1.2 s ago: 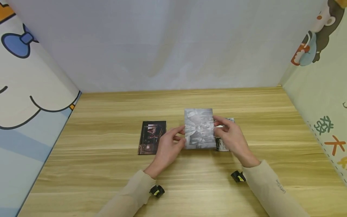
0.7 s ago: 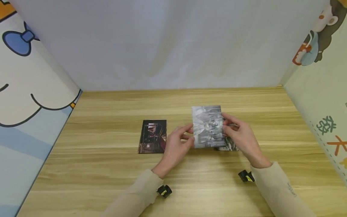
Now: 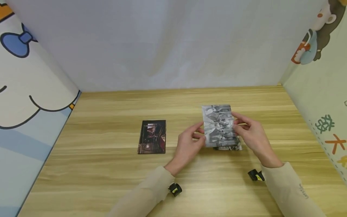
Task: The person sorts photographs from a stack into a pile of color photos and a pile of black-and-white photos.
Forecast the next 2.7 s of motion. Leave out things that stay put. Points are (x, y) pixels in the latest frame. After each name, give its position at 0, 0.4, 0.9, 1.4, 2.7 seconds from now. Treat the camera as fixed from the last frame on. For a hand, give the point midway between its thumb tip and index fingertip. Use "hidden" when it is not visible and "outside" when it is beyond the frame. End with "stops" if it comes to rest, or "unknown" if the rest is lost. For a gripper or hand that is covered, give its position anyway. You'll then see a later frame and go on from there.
black-and-white photograph: (219, 126) (224, 126) (228, 127) (228, 128) (226, 134)
left hand: (200, 129) (205, 128) (209, 129) (210, 129) (208, 133)
right hand: (226, 118) (231, 118) (234, 119) (234, 122) (231, 128)

